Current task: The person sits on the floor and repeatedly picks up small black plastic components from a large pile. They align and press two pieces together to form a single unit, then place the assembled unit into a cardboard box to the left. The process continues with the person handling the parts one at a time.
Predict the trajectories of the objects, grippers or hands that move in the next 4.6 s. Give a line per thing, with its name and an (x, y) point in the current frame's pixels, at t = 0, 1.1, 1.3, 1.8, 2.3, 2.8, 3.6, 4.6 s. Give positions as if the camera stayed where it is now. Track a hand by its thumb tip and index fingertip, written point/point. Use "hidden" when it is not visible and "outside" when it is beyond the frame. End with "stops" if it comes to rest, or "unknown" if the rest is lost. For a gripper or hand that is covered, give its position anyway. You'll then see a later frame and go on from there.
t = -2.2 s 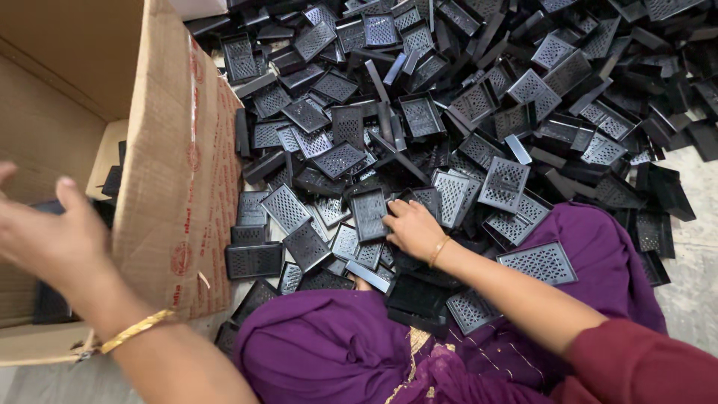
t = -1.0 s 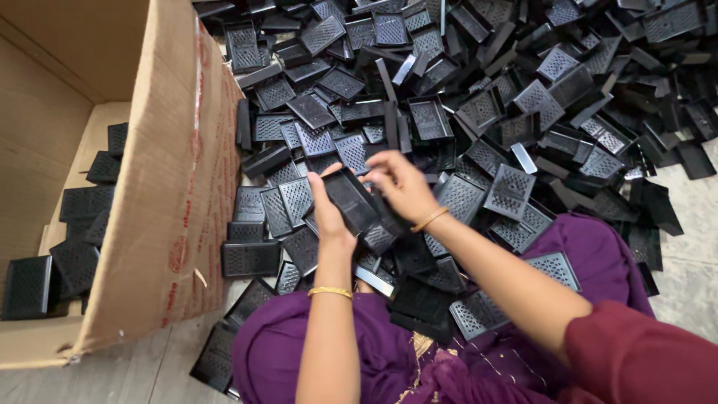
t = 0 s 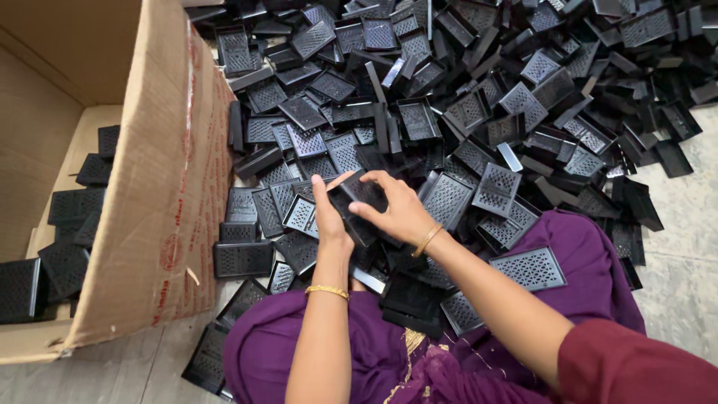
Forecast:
black plastic case base: (351, 213) (357, 213) (352, 211) (364, 194) hidden hidden hidden hidden
black perforated plastic cover: (366, 196) (362, 209) (354, 208) (365, 192) hidden hidden hidden hidden
black plastic case base: hidden hidden hidden hidden (380, 195) (342, 196) (348, 213) (353, 208)
black perforated plastic cover: hidden hidden hidden hidden (371, 162) (371, 162) (358, 183) (359, 206)
left hand: (314, 179)/(353, 173) (336, 178)/(347, 185) (313, 180)/(329, 188) (322, 169)/(326, 175) (80, 165)/(67, 167) (329, 176)/(321, 161) (328, 181)/(334, 158) (337, 194)/(349, 175)
right hand: (357, 209)/(366, 178) (353, 233)/(357, 192) (363, 231)/(366, 197) (381, 210)/(378, 182) (394, 176)/(392, 154) (354, 178)/(360, 179) (355, 198)/(362, 159) (355, 233)/(356, 196)

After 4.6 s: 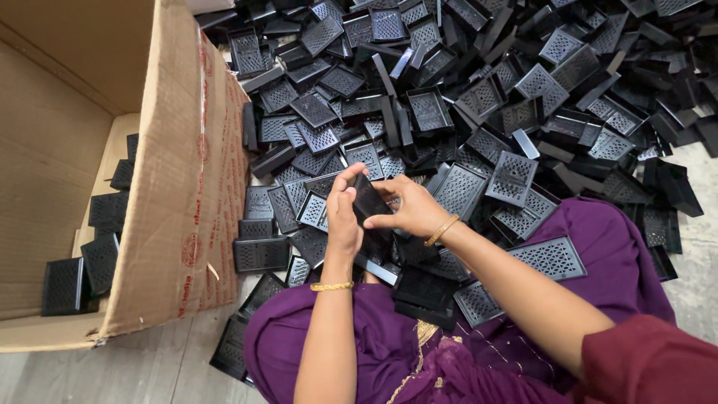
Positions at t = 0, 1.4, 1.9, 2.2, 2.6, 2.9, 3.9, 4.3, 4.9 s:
black plastic case base: (367, 229) (367, 229) (362, 207) (366, 215) (362, 208) (369, 200) (374, 203) (368, 201) hidden
black perforated plastic cover: hidden (388, 192) (396, 208) (398, 182) (373, 191) (377, 194) (379, 201) (371, 199) hidden
left hand: (351, 188)/(361, 169) (108, 156)/(100, 158) (362, 183)/(357, 160) (340, 174)/(358, 170) (343, 179)/(361, 167) (352, 184)/(364, 161) (350, 185)/(364, 168) (326, 184)/(350, 188) unknown
right hand: (370, 227)/(370, 189) (379, 210)/(381, 200) (400, 198)/(400, 181) (408, 165)/(405, 153) (369, 213)/(378, 180) (374, 225)/(381, 176) (376, 231)/(378, 180) (391, 216)/(382, 187) (412, 183)/(407, 161)

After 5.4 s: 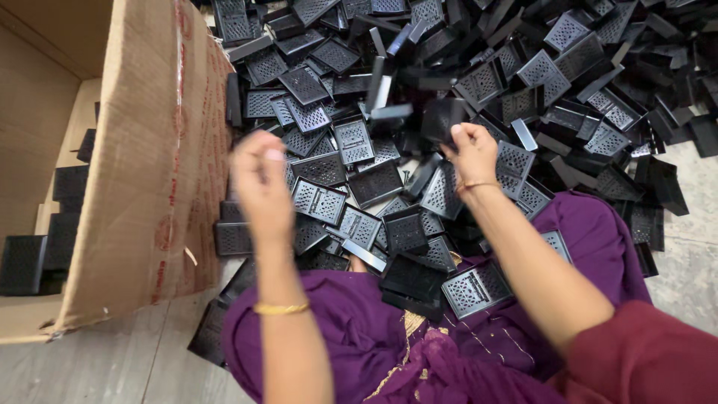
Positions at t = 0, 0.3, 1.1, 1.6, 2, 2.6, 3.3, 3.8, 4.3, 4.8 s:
black plastic case base: (442, 121) (342, 183) (308, 175) (333, 169) (314, 177) (340, 172) (340, 197) (347, 200) (361, 182) hidden
black perforated plastic cover: hidden hidden hidden hidden (370, 206) (384, 166) (343, 193) (351, 196) (363, 178) hidden
left hand: (270, 146)/(271, 141) (326, 161)/(326, 159) (262, 155)/(287, 147) (304, 151)/(304, 134) (279, 155)/(289, 135) (330, 153)/(336, 131) (295, 170)/(335, 164) (302, 175)/(341, 170) (315, 151)/(323, 153) unknown
right hand: (446, 128)/(446, 128) (365, 200)/(360, 190) (381, 170)/(368, 162) (379, 177)/(372, 167) (384, 189)/(364, 175) (394, 169)/(388, 160) (367, 224)/(353, 194) (373, 222)/(359, 187) (378, 202)/(379, 169) (352, 244)/(338, 223)

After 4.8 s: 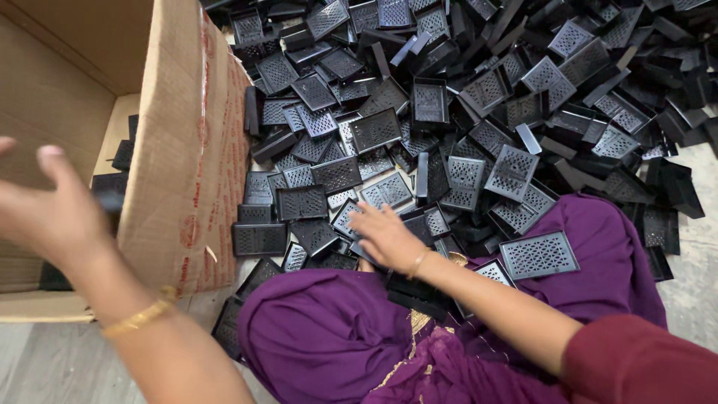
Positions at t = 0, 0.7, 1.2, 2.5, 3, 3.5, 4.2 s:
black perforated plastic tray: hidden hidden hidden (313, 162) (272, 136) (260, 203) (273, 219)
right hand: (363, 247)/(349, 227) (333, 259)/(323, 258) (435, 173)/(424, 161) (379, 221)/(374, 214) (371, 289)/(329, 281) (368, 216)/(364, 211) (346, 197)/(338, 192)

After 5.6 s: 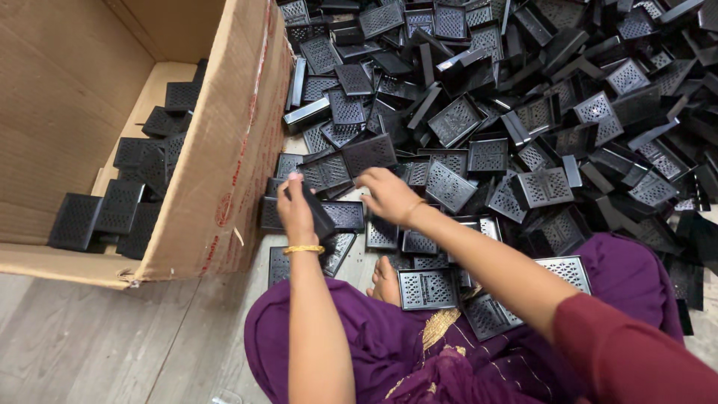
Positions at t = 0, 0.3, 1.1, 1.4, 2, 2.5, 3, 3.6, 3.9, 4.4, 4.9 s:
black plastic case base: (315, 211) (315, 213) (346, 212) (359, 217) (393, 208) (398, 207) (402, 206) (390, 224) (390, 221) (142, 77) hidden
black perforated plastic cover: hidden hidden hidden (378, 164) (419, 180) (431, 197) (409, 203) (394, 221) (395, 218) (143, 69) hidden
left hand: (294, 171)/(302, 173) (291, 168)/(295, 165) (334, 171)/(329, 166) (363, 179)/(359, 174) (365, 174)/(388, 167) (370, 172)/(401, 166) (378, 176)/(403, 164) (365, 183)/(381, 200) (351, 184)/(368, 196) (169, 134)/(146, 109) (206, 138)/(206, 121)
right hand: (363, 194)/(360, 183) (333, 150)/(326, 137) (364, 175)/(350, 145) (403, 203)/(389, 188) (436, 199)/(432, 174) (422, 212)/(441, 176) (402, 228)/(418, 185) (404, 237)/(399, 213) (404, 240)/(410, 216) (428, 209)/(431, 184) (362, 222)/(365, 195)

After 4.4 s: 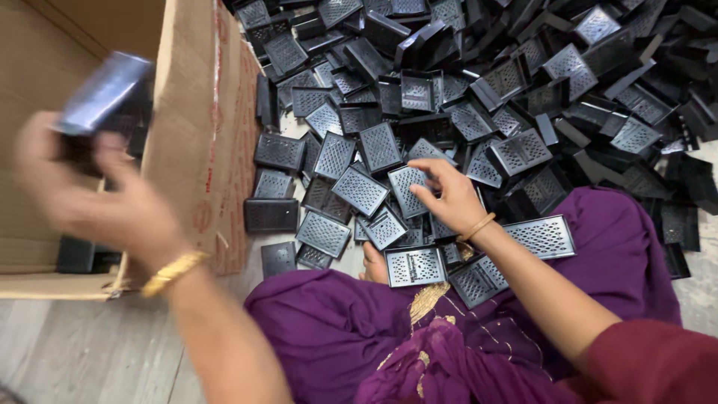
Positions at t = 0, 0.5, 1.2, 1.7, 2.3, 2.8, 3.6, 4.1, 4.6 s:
black plastic case base: (271, 214) (271, 214) (298, 190) (339, 191) (357, 187) (351, 184) hidden hidden hidden
black plastic case base: hidden hidden hidden (283, 212) (283, 212) (283, 212) (283, 212) (286, 195) (358, 181)
black perforated plastic cover: hidden hidden hidden hidden hidden hidden (348, 188) (378, 161) (395, 169)
left hand: (142, 153)/(115, 133) (180, 152)/(176, 135) (291, 176)/(279, 163) (330, 185)/(331, 150) (316, 171)/(334, 167) (306, 165)/(323, 165) (256, 143)/(250, 131) (310, 187)/(294, 174) (358, 187)/(341, 147)
right hand: (412, 190)/(411, 165) (352, 211)/(351, 185) (362, 191)/(382, 141) (348, 220)/(352, 163) (361, 209)/(365, 157) (375, 196)/(368, 164) (355, 209)/(352, 185) (383, 179)/(387, 138) (388, 187)/(391, 145)

